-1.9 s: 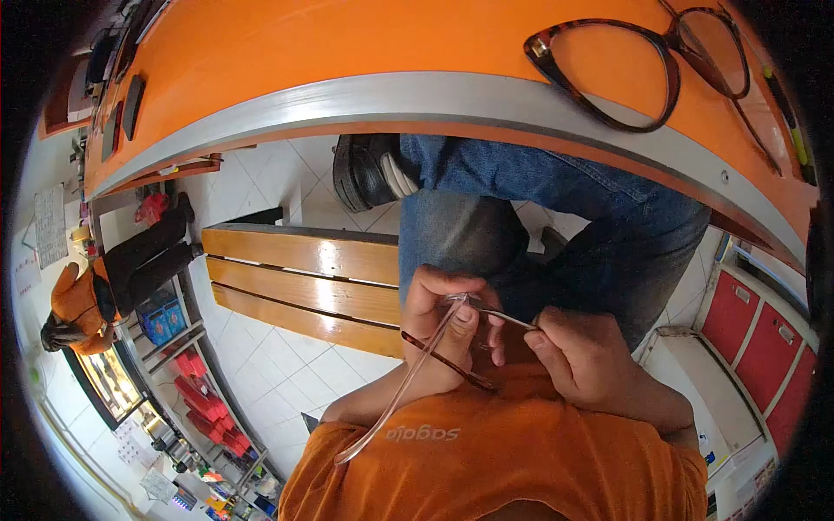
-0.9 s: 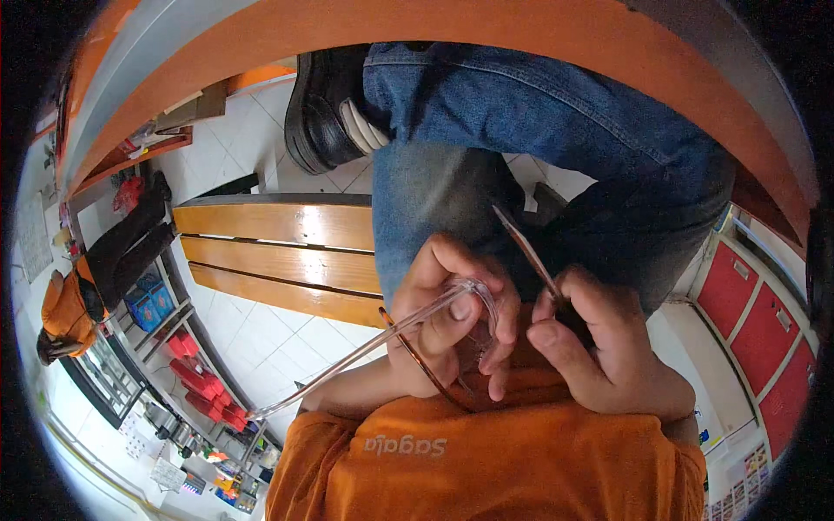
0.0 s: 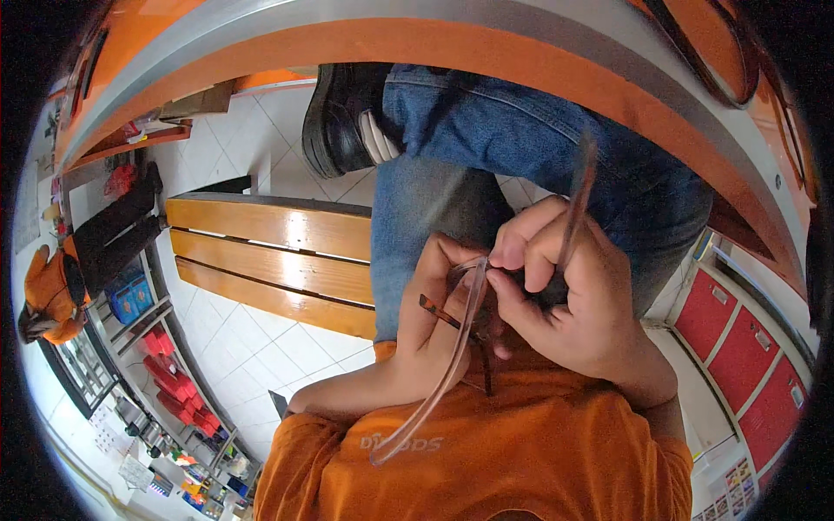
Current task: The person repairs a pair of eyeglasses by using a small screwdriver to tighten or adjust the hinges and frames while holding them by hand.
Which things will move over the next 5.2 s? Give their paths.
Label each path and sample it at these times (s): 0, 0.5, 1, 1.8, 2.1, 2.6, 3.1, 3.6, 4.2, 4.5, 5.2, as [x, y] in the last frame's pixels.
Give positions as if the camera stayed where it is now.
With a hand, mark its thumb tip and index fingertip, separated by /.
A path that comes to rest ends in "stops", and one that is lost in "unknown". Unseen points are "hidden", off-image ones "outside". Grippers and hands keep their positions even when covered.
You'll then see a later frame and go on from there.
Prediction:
clear eyeglasses frame: [480, 319] [488, 322] [486, 323] [487, 322] [480, 324] [466, 303] [506, 358] [504, 396] [516, 391] [515, 389] [518, 376]
clear temple arm: [446, 375] [453, 373] [427, 367] [455, 373] [421, 341] [403, 313] [363, 249] [346, 284] [364, 401] [375, 413] [384, 419]
large black and green flathead screwdriver: [571, 234] [533, 241] [564, 236] [519, 244] [490, 253] [743, 215] hidden [700, 359] [638, 356] stops
left hand: [467, 268]/[481, 264] [476, 274]/[492, 277] [481, 270]/[494, 274] [470, 268]/[485, 267] [471, 275]/[482, 269] [468, 228]/[480, 222] [533, 258]/[529, 216] [541, 304]/[546, 260] [549, 319]/[537, 271] [540, 322]/[534, 272] [538, 306]/[527, 262]
right hand: [502, 271]/[541, 273] [508, 284]/[533, 278] [513, 290]/[554, 281] [503, 282]/[525, 275] [503, 296]/[513, 288] [679, 330]/[700, 308] unknown

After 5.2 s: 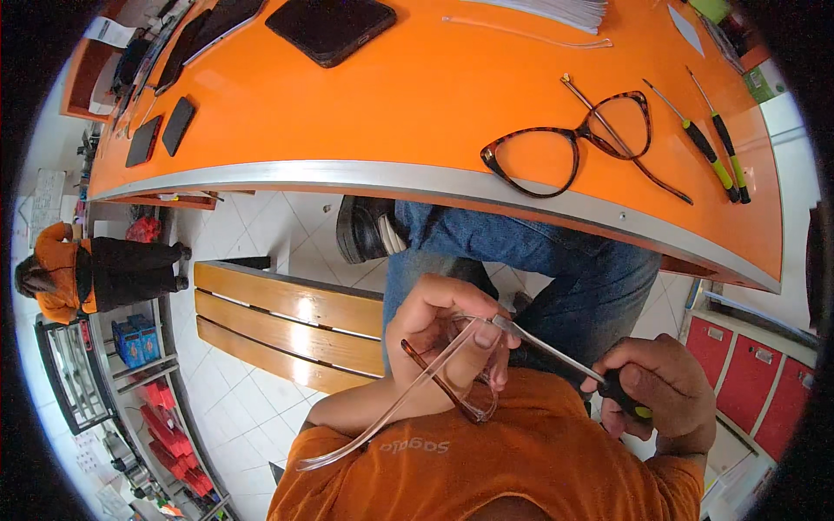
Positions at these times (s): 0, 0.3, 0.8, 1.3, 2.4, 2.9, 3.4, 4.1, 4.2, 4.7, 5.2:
clear eyeglasses frame: [482, 371] [483, 369] [486, 358] [478, 363] [473, 354] [488, 356] [492, 354] [486, 352] [484, 352] [483, 343] [485, 344]
clear temple arm: [397, 401] [401, 399] [444, 425] [435, 423] [387, 330] [403, 328] [394, 374] [391, 379] [393, 383] [427, 404] [440, 405]
large black and green flathead screwdriver: [586, 373] [586, 372] [586, 372] [587, 348] [736, 128] [759, 173] stops
small black and yellow screwdriver: [700, 141] [700, 141] [700, 141] [700, 141] [700, 141] [706, 136] [590, 340] [580, 333] [578, 332] [575, 333] [582, 330]
left hand: [489, 328]/[479, 301] [490, 324]/[480, 298] [487, 323]/[468, 302] [477, 323]/[465, 303] [484, 292]/[474, 281] [501, 297]/[492, 284] [506, 294]/[503, 263] [491, 297]/[491, 273] stops
right hand: [628, 363]/[599, 386] [626, 363]/[595, 386] [621, 363]/[590, 384] [606, 367]/[597, 342] [743, 156]/[748, 140] [722, 167]/[722, 157] [598, 362]/[605, 329] [593, 354]/[595, 328] [593, 353]/[591, 329] [594, 353]/[590, 334] [589, 356]/[594, 323]

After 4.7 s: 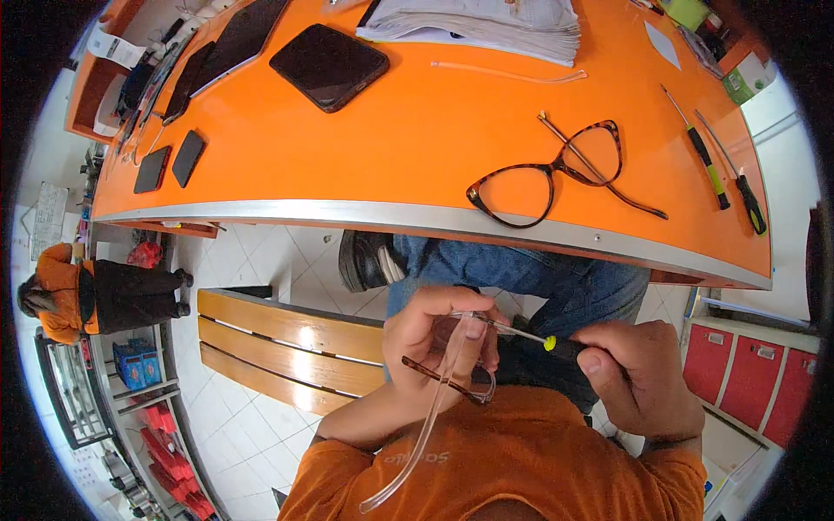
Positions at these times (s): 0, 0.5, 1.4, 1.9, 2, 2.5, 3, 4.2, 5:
small black and yellow screwdriver: [563, 346] [569, 343] [564, 349] [566, 342] [565, 343] [572, 340] [573, 341] [573, 343] [580, 340]
left hand: [474, 320]/[480, 298] [479, 320]/[485, 299] [478, 325]/[481, 303] [479, 324]/[482, 303] [480, 325]/[482, 304] [482, 327]/[492, 309] [484, 328]/[492, 311] [488, 327]/[493, 312] [492, 332]/[497, 318]
right hand: [582, 364]/[578, 347] [577, 367]/[582, 337] [582, 362]/[577, 358] [581, 358]/[576, 346] [580, 357]/[574, 347] [580, 356]/[584, 336] [588, 355]/[585, 341] [591, 350]/[585, 349] [587, 358]/[593, 332]

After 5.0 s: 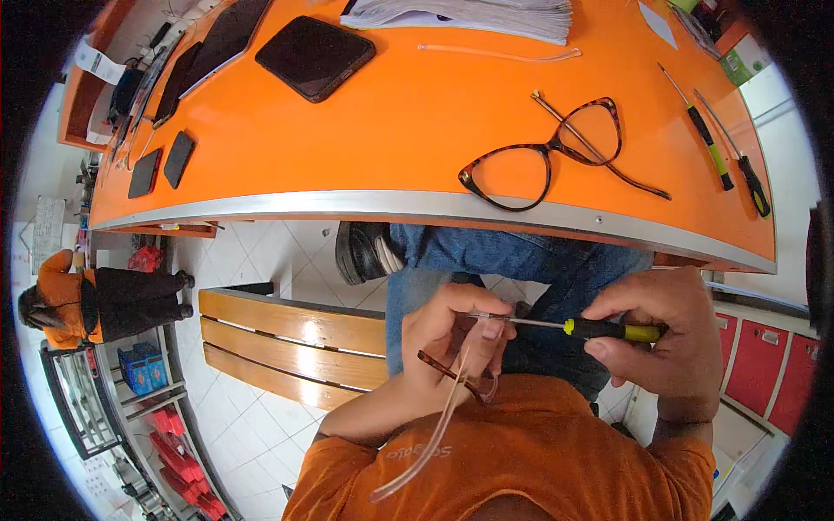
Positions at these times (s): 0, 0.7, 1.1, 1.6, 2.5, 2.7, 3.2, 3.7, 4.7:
right hand: [591, 347]/[597, 320] [591, 344]/[596, 325] [586, 351]/[597, 324] [588, 346]/[592, 329] [590, 355]/[591, 333] [585, 354]/[592, 332] [584, 352]/[587, 331] [581, 350]/[586, 333] [581, 353]/[593, 315]

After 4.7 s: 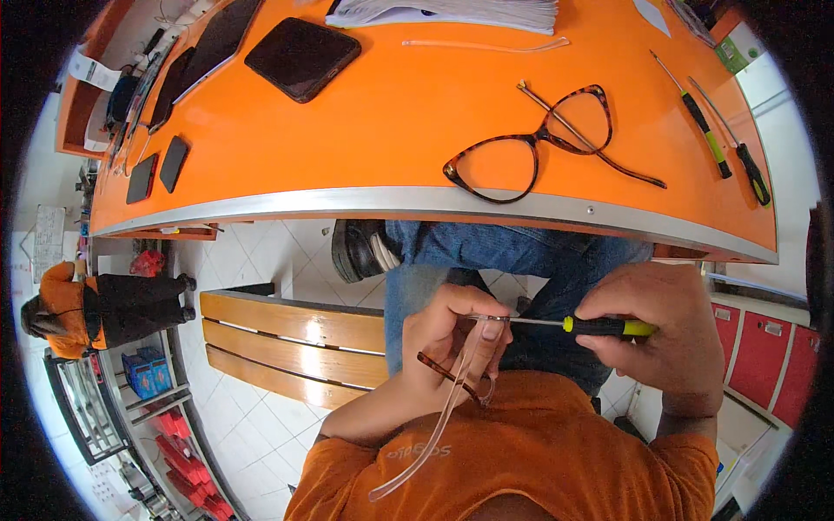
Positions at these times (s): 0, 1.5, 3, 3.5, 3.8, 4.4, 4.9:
clear eyeglasses frame: [485, 361] [486, 364] [460, 377] [472, 394] [465, 374] [465, 371] [468, 340]
clear temple arm: [443, 417] [454, 425] [369, 324] [392, 315] [569, 147] [735, 111] [633, 131]
small black and yellow screwdriver: [582, 326] [586, 326] [594, 300] [544, 319] [639, 264] [758, 198] [747, 176]
left hand: [491, 322]/[493, 308] [501, 330]/[499, 314] [468, 324]/[475, 303] [511, 346]/[509, 320] [490, 306]/[499, 303] [478, 323]/[471, 305] [468, 291]/[465, 278]
right hand: [577, 347]/[588, 309] [570, 353]/[595, 317] [564, 321]/[581, 300] [506, 348]/[506, 333] [583, 277]/[572, 298] [740, 183]/[744, 191] [738, 182]/[743, 172]

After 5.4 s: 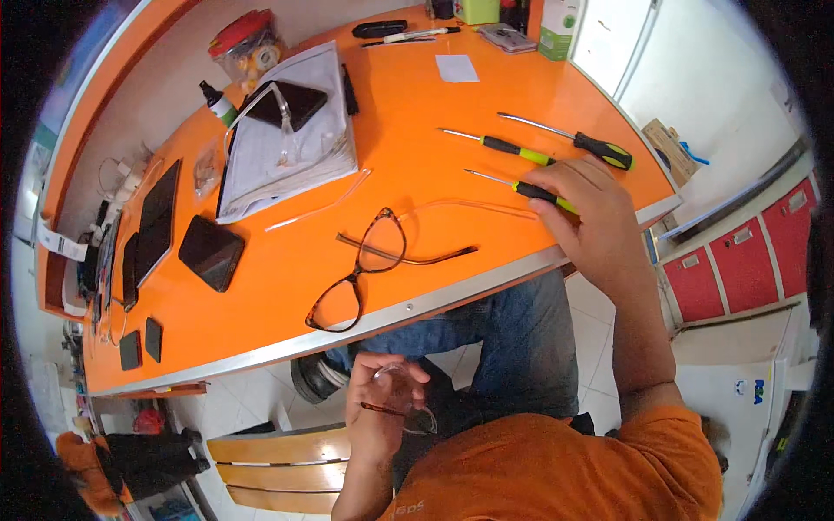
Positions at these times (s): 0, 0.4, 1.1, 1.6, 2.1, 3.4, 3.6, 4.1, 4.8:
clear eyeglasses frame: [407, 401] [400, 391] [349, 409] [344, 443] [349, 471] [341, 373] [350, 388] [362, 406] [367, 409]
small black and yellow screwdriver: [532, 191] [492, 207] stops
tortoiseshell cat-eye frame: [356, 272] [356, 272] [356, 272] [356, 272] [356, 272] [304, 263] stops
tortoiseshell temple arm: [405, 260] [405, 260] [405, 260] [405, 260] [405, 260] [449, 247] [457, 267] [417, 398] [417, 396]
left hand: [381, 370]/[394, 361] [421, 396]/[387, 346] [376, 413]/[332, 373] [321, 428]/[329, 410] [310, 436]/[342, 431] [364, 360]/[299, 306] [375, 382]/[339, 324] [385, 391]/[371, 377] [396, 396]/[384, 375]
right hand: [550, 203]/[543, 179] [510, 242]/[505, 221] [349, 216]/[334, 201] [327, 219]/[311, 194] [367, 375]/[336, 339] [487, 245]/[470, 219] [498, 271]/[503, 241] [451, 384]/[435, 379] [432, 412]/[423, 408]

